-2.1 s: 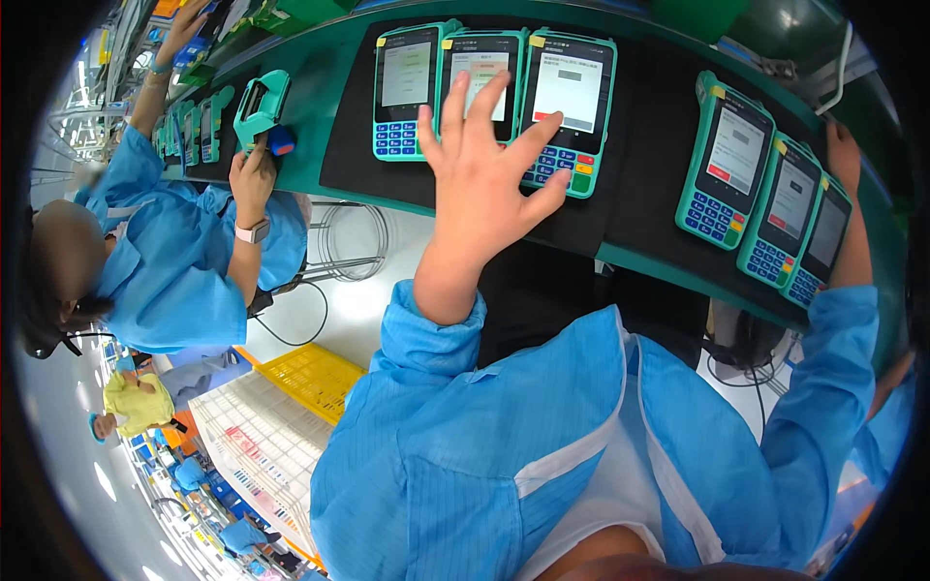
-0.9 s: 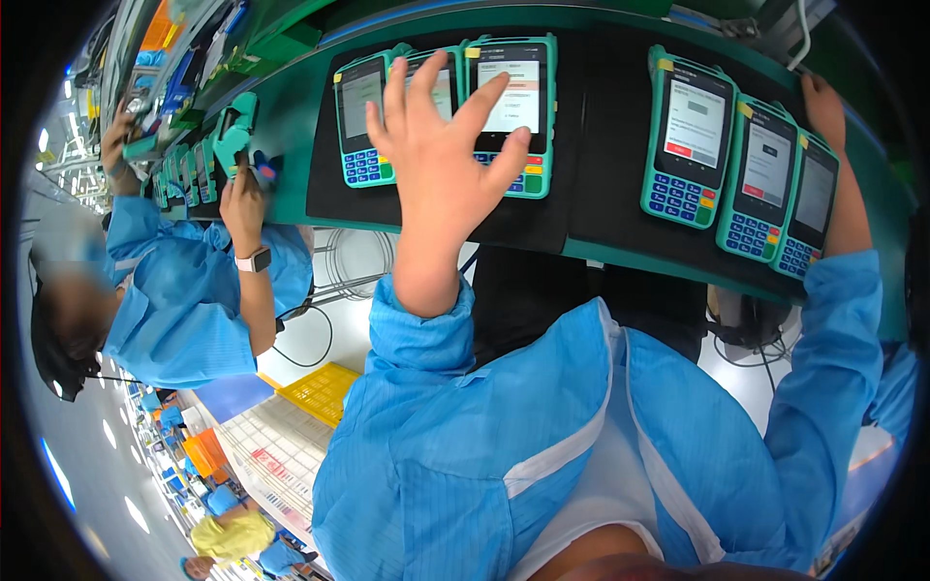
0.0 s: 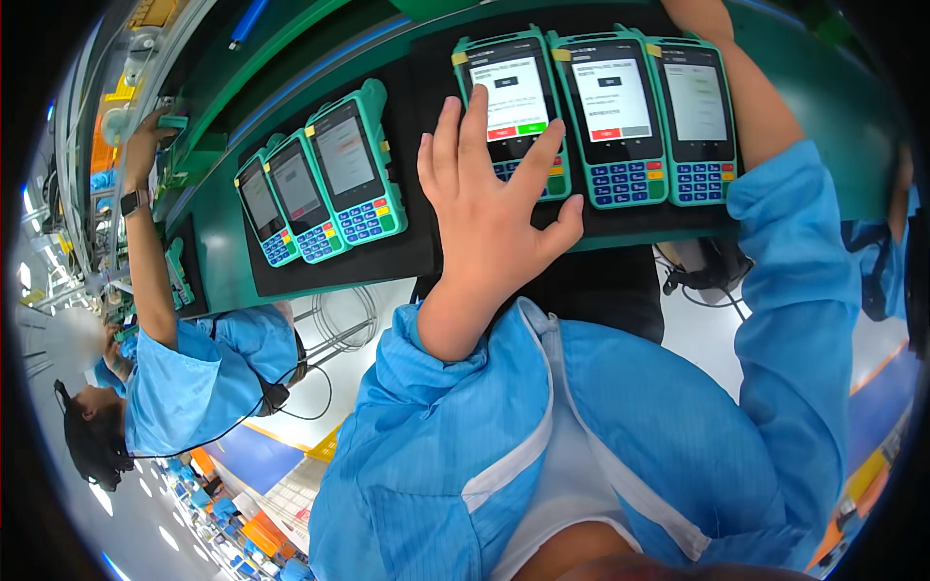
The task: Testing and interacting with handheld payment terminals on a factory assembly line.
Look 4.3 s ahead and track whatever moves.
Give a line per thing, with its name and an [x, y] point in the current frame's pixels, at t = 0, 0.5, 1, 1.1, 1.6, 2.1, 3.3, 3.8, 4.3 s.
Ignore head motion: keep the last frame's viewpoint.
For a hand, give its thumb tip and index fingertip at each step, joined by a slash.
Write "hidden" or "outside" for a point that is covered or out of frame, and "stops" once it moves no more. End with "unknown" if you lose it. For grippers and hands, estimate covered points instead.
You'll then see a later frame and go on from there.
left hand: [563, 199]/[561, 133] [603, 145]/[601, 93] [601, 154]/[592, 94] [564, 158]/[555, 101] [367, 214]/[341, 185] [385, 168]/[347, 142] [376, 179]/[343, 151] [370, 173]/[339, 146] [598, 164]/[583, 107]

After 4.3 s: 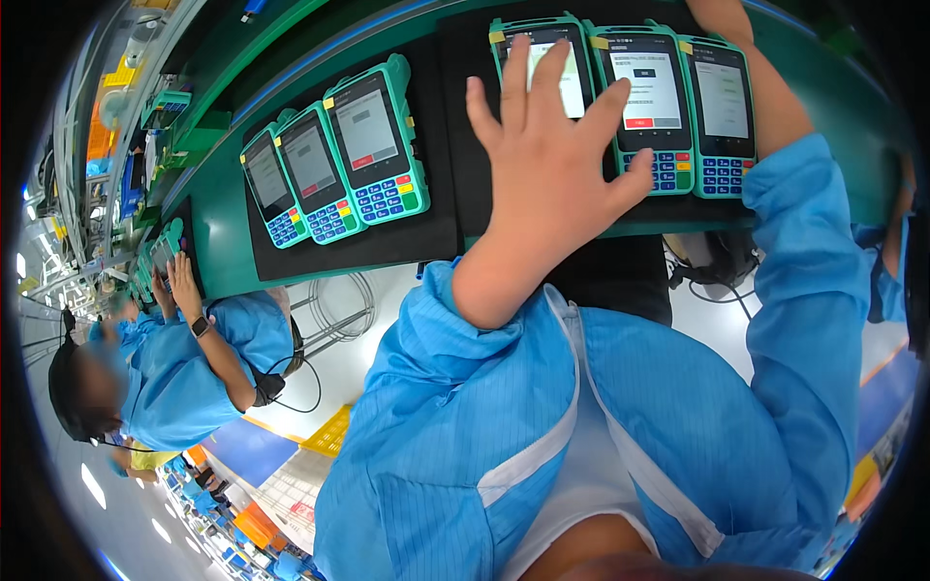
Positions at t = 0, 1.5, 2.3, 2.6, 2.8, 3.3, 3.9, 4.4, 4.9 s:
teal payment terminal: [647, 110] [647, 110] [647, 110] [647, 110] [647, 110] [647, 110] [643, 107] [653, 107] outside
left hand: [629, 152]/[619, 95] [486, 154]/[461, 104] [558, 144]/[529, 84] [362, 173]/[341, 148] [356, 163]/[332, 135] [481, 160]/[459, 103] [654, 46]/[640, 43] [654, 73]/[655, 33] outside

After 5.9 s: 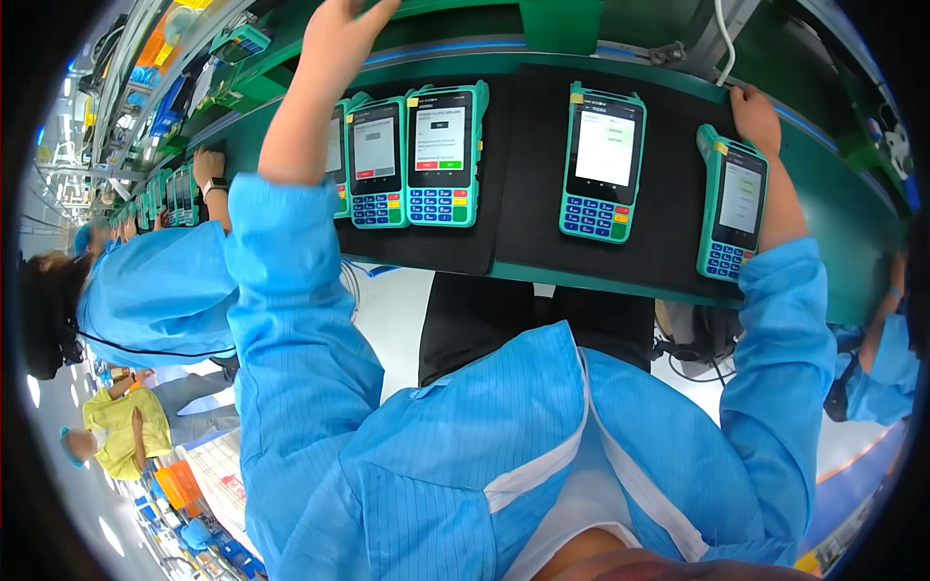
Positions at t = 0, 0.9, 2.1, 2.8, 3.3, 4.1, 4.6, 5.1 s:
teal payment terminal: [336, 153] [336, 153] [336, 153] [336, 153] [336, 153] [331, 164] [363, 121] [720, 166]
teal payment terminal: [442, 155] [442, 155] [442, 155] [442, 155] [442, 155] [472, 149] [463, 144] [447, 137]
left hand: outside [307, 173]/[302, 156] [302, 163]/[293, 163] [298, 166]/[289, 165] [304, 163]/[295, 163] [308, 137]/[327, 138] [323, 46]/[323, 21] [671, 92]/[689, 102]
right hand: [737, 86]/[743, 94] [744, 86]/[751, 92] [611, 150]/[600, 120] [482, 158]/[478, 112] [466, 252]/[487, 160] [442, 221]/[467, 134] [446, 220]/[469, 135] [443, 206]/[459, 134]

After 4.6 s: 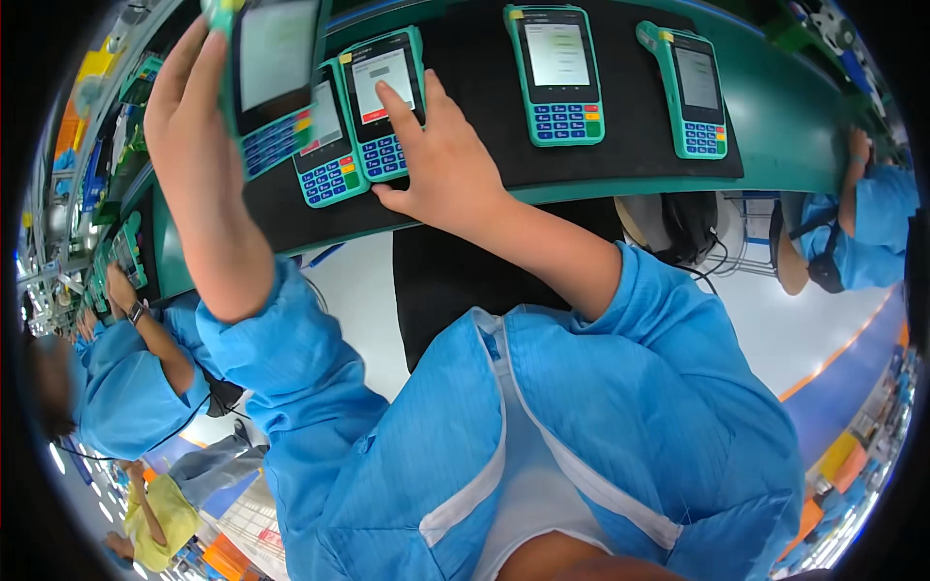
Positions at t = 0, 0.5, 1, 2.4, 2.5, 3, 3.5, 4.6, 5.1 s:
teal payment terminal: [273, 80] [652, 50] [679, 83] [679, 83] [679, 83] [679, 83] [679, 83] [679, 83] hidden
teal payment terminal: [325, 139] [325, 139] [325, 139] [325, 139] [325, 139] [325, 139] [357, 122] [291, 129] [281, 135]
teal payment terminal: [385, 105] [369, 104] [365, 109] [367, 114] [367, 114] [367, 114] [461, 90] [452, 87] [403, 98]
black mat: [356, 145] [356, 145] [356, 145] [339, 137] [340, 135] [336, 143] [359, 147] [384, 140] [384, 140]
left hand: [219, 37]/[216, 18] outside/[608, 5] [510, 25]/outside [240, 196]/[221, 192] [238, 195]/[218, 193] [231, 184]/[214, 189] [269, 167]/[243, 170] [271, 104]/[250, 77] [261, 133]/[236, 80]
right hand: [388, 183]/[389, 85] [380, 169]/[379, 88] [377, 182]/[387, 90] [677, 187]/[692, 144] [663, 199]/[695, 140] [628, 177]/[679, 114] [472, 41]/[465, 1] outside [354, 60]/outside

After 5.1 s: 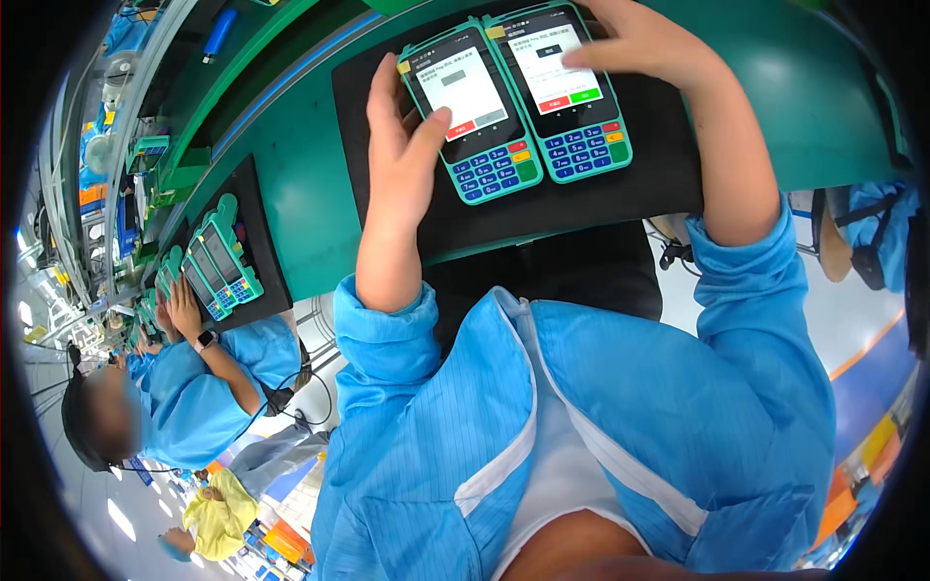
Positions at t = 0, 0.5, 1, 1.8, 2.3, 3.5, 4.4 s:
black mat: [230, 261] [230, 261] [236, 258] [274, 223] [291, 232] [319, 219] [319, 219]
teal payment terminal: [230, 257] [230, 257] [230, 253] [272, 217] [302, 212] [319, 197] [319, 197]
teal payment terminal: [212, 270] [212, 270] [214, 272] [243, 240] [255, 243] [277, 220] [277, 220]
teal payment terminal: [199, 286] [199, 286] [200, 290] [223, 264] [228, 271] [250, 245] [250, 245]
left hand: [442, 111]/[386, 63] [430, 124]/[372, 75] [293, 270]/[276, 255] [335, 197]/[333, 207] [378, 199]/[378, 199] [302, 255]/[280, 238] [282, 225]/[260, 210]
right hand: [564, 59]/outside [618, 78]/outside outside outside outside unknown

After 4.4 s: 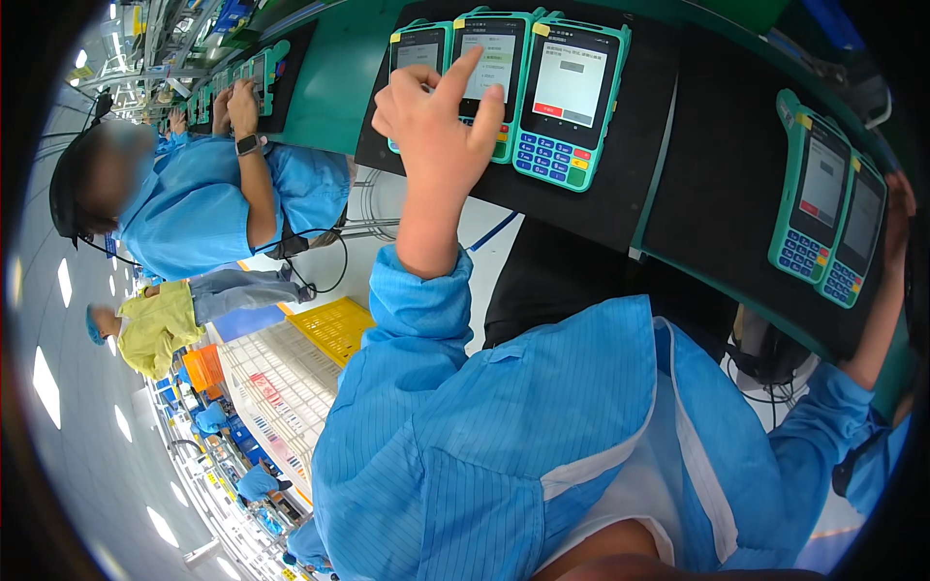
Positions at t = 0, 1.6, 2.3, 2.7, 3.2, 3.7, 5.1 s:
left hand: [494, 93]/[479, 56] [551, 158]/[574, 140] [556, 142]/[570, 116] [756, 254]/[751, 141] [513, 135]/[506, 110] [413, 100]/[385, 84] [530, 90]/[518, 47]

